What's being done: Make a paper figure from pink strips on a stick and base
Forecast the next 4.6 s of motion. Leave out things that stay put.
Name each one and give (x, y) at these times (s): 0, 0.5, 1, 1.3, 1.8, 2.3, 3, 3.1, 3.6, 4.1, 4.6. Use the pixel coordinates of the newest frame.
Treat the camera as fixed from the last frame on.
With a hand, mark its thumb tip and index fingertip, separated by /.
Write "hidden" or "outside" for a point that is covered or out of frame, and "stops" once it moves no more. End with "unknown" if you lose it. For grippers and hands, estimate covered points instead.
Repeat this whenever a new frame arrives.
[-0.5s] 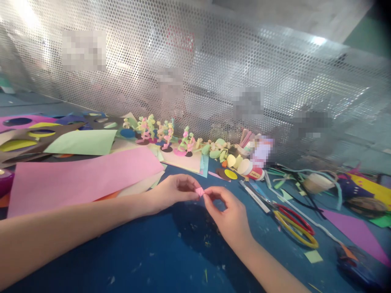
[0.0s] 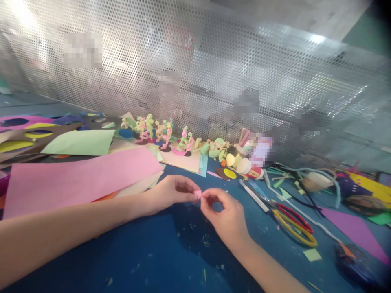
left hand: (199, 197)/(200, 193) (200, 195)/(202, 191) (201, 204)/(205, 198) (198, 198)/(199, 186) (199, 194)/(201, 187) (199, 197)/(199, 190) (198, 196)/(199, 189) (199, 195)/(199, 189) (199, 199)/(199, 193) (199, 201)/(200, 195) (199, 206)/(201, 198)

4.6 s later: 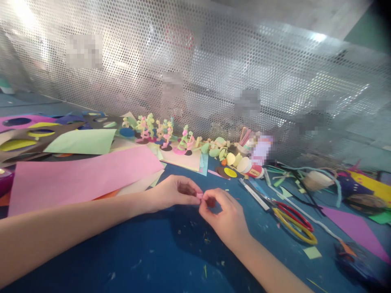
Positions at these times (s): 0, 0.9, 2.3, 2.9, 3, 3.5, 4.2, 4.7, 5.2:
left hand: (200, 203)/(201, 196) (200, 198)/(200, 191) (201, 193)/(201, 189) (200, 197)/(202, 194) (200, 200)/(203, 195) (199, 195)/(200, 188) (199, 198)/(203, 193) stops
right hand: (207, 200)/(203, 202) (206, 197)/(204, 195) (205, 195)/(202, 194) (206, 198)/(202, 201) (207, 199)/(202, 201) (209, 193)/(206, 190) (207, 198)/(204, 199) (207, 198)/(203, 199) (204, 198)/(201, 198)

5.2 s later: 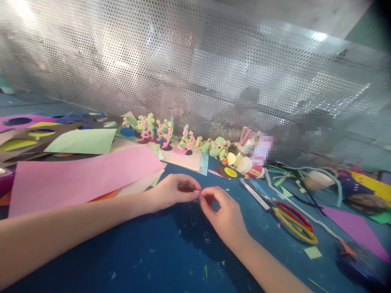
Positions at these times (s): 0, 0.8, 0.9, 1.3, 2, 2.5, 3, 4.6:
small rolled pink paper piece: (199, 193) (199, 193) (199, 194) (199, 190) (201, 196) (199, 190) (201, 189) (165, 153)
left hand: (200, 195)/(200, 192) (201, 198)/(203, 192) (200, 199)/(203, 193) (199, 193)/(200, 189) (201, 198)/(204, 195) (199, 195)/(201, 189) (201, 192)/(201, 191) (166, 158)/(168, 156)
right hand: (204, 197)/(201, 198) (206, 198)/(203, 198) (206, 198)/(204, 199) (206, 196)/(203, 194) (208, 200)/(206, 203) (207, 195)/(203, 193) (209, 188)/(203, 191) (230, 188)/(230, 186)

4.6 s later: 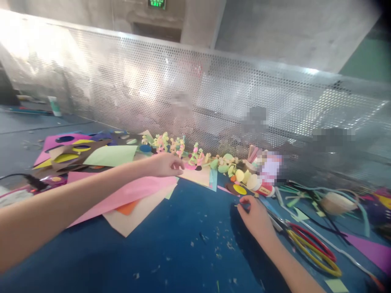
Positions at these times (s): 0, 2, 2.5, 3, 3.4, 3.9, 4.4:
large pink paper sheet: (119, 192) (133, 159) (125, 186) stops
small pale yellow-green paper sheet: (142, 156) hidden hidden (144, 133) (169, 153) (209, 188) (205, 192)
left hand: (183, 173)/(184, 171) (139, 139)/(139, 142) (144, 153)/(147, 146) (140, 137)/(139, 121) (166, 154)/(169, 152) (214, 199)/(215, 189) (208, 193)/(212, 190)
right hand: (241, 204)/(241, 202) (238, 207)/(237, 205) (238, 207)/(237, 205) (239, 207)/(237, 205) (232, 203)/(232, 200) (226, 201)/(223, 203) (235, 197)/(225, 199)

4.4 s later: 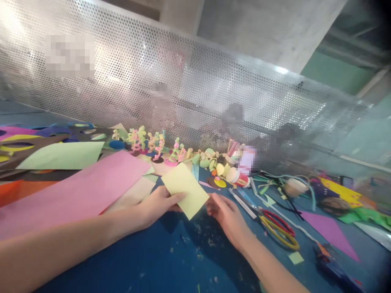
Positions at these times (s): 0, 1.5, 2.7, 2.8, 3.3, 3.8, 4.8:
right hand: (215, 194)/(205, 197) (212, 197)/(206, 199) (212, 196)/(208, 198) (211, 197)/(207, 198) (208, 199)/(205, 204) stops

